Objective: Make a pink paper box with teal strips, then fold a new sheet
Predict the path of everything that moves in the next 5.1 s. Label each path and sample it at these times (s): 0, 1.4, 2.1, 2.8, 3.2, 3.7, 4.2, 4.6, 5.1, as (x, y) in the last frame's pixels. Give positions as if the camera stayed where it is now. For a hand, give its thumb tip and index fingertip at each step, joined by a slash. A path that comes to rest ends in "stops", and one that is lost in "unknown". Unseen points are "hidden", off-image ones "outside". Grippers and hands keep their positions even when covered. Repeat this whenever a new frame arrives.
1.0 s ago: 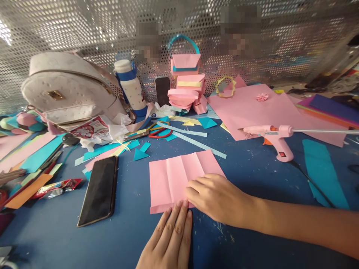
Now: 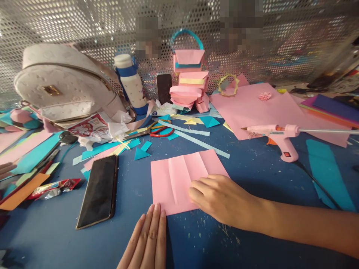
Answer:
left hand: (170, 257)/(164, 213) (170, 223)/(174, 203) (168, 201)/(171, 204) outside/(199, 211) outside/(198, 209) outside/(204, 207) outside/(207, 206) outside/(214, 203) outside/(231, 198)
right hand: (198, 195)/(200, 203) (205, 196)/(212, 202) (210, 192)/(211, 202) (207, 195)/(210, 201) (210, 195)/(211, 201) (211, 194)/(220, 196) (215, 194)/(220, 199) (223, 185)/(231, 192) (230, 179)/(234, 187)

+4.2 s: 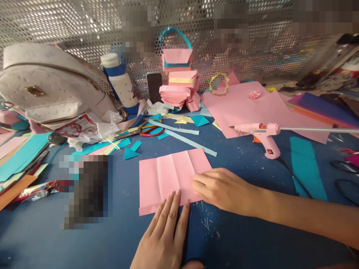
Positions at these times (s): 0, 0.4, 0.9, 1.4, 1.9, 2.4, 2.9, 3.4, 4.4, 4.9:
creased pink paper sheet: (176, 179) (176, 179) (177, 179) (177, 179) (180, 177) (177, 176) (177, 176) (195, 199) (194, 188) (194, 193)
left hand: (201, 263)/(190, 202) (216, 268)/(197, 199) (235, 263)/(214, 193) (251, 256)/(231, 184) (171, 196)/(175, 193) (153, 199)/(153, 207) (153, 215)/(164, 200) (161, 202)/(170, 193) (158, 196)/(166, 171) (169, 234)/(179, 196)
right hand: (200, 190)/(204, 195) (208, 182)/(215, 188) (214, 176)/(217, 184) (223, 175)/(225, 182) (218, 185)/(225, 189) (213, 185)/(221, 192) (215, 184)/(220, 191) outside/(221, 268) (190, 243)/(176, 224) (191, 194)/(176, 200)

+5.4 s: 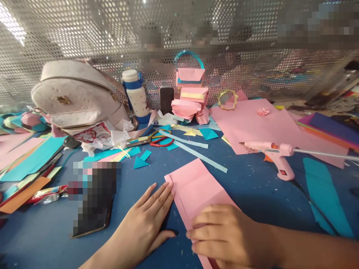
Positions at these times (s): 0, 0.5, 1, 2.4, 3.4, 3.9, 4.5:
creased pink paper sheet: (205, 203) (205, 205) (206, 207) (208, 262) (196, 256) (195, 246) (197, 244)
left hand: (176, 237)/(179, 194) (174, 234)/(183, 200) (179, 240)/(203, 233) outside (158, 211)/(154, 227) (163, 248)/(167, 226) (164, 244)/(163, 227)
right hand: (213, 257)/(191, 252) outside/(202, 264) (205, 230)/(180, 218) (181, 198)/(185, 199) (176, 209)/(182, 215) (178, 212)/(172, 213) (157, 218)/(145, 218)

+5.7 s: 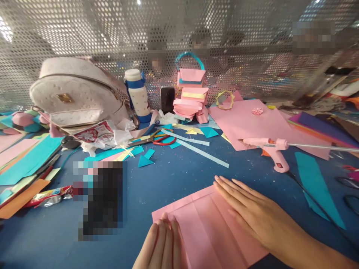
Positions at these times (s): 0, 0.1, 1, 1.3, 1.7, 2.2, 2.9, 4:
creased pink paper sheet: (208, 230) (209, 231) (198, 236) (194, 226) (188, 248) (185, 264) (190, 254) (201, 185)
right hand: (232, 207)/(213, 187) (236, 204)/(219, 186) (198, 183)/(197, 186) (196, 171)/(194, 166) (189, 192)/(186, 175) (189, 202)/(183, 193) (193, 194)/(189, 183) (227, 146)/(220, 147)

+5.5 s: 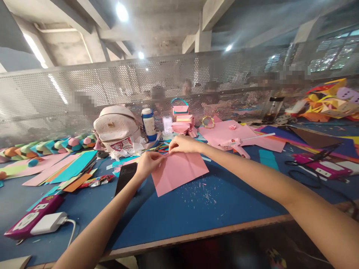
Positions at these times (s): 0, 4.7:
creased pink paper sheet: (178, 170) (187, 167)
left hand: (166, 157)/(165, 162) (173, 162)/(175, 159)

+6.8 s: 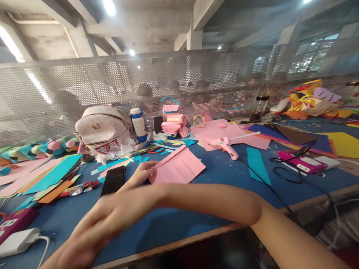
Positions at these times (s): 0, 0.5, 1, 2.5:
creased pink paper sheet: (176, 169) (177, 176) (178, 175) (181, 173)

